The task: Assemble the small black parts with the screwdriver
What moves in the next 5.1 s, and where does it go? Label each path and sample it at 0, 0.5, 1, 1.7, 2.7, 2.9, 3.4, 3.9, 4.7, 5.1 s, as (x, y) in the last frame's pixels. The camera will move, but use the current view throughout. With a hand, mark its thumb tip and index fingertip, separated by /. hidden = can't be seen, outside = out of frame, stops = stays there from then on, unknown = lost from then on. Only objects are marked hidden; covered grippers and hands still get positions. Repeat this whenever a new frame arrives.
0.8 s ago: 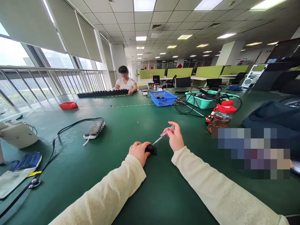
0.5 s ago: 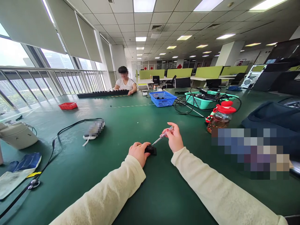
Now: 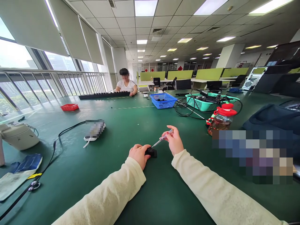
clear-handled screwdriver: (163, 138) (162, 139) (162, 140) (163, 140) (163, 140) (163, 139) (163, 140) (162, 141) (163, 139) (155, 142)
right hand: (165, 132)/(167, 128) (164, 133)/(167, 130) (165, 135)/(167, 131) (165, 134)/(168, 131) (167, 134)/(170, 130) (166, 133)/(169, 130) (166, 134)/(169, 131) (165, 134)/(168, 131) (165, 132)/(167, 127) (155, 142)/(152, 135)

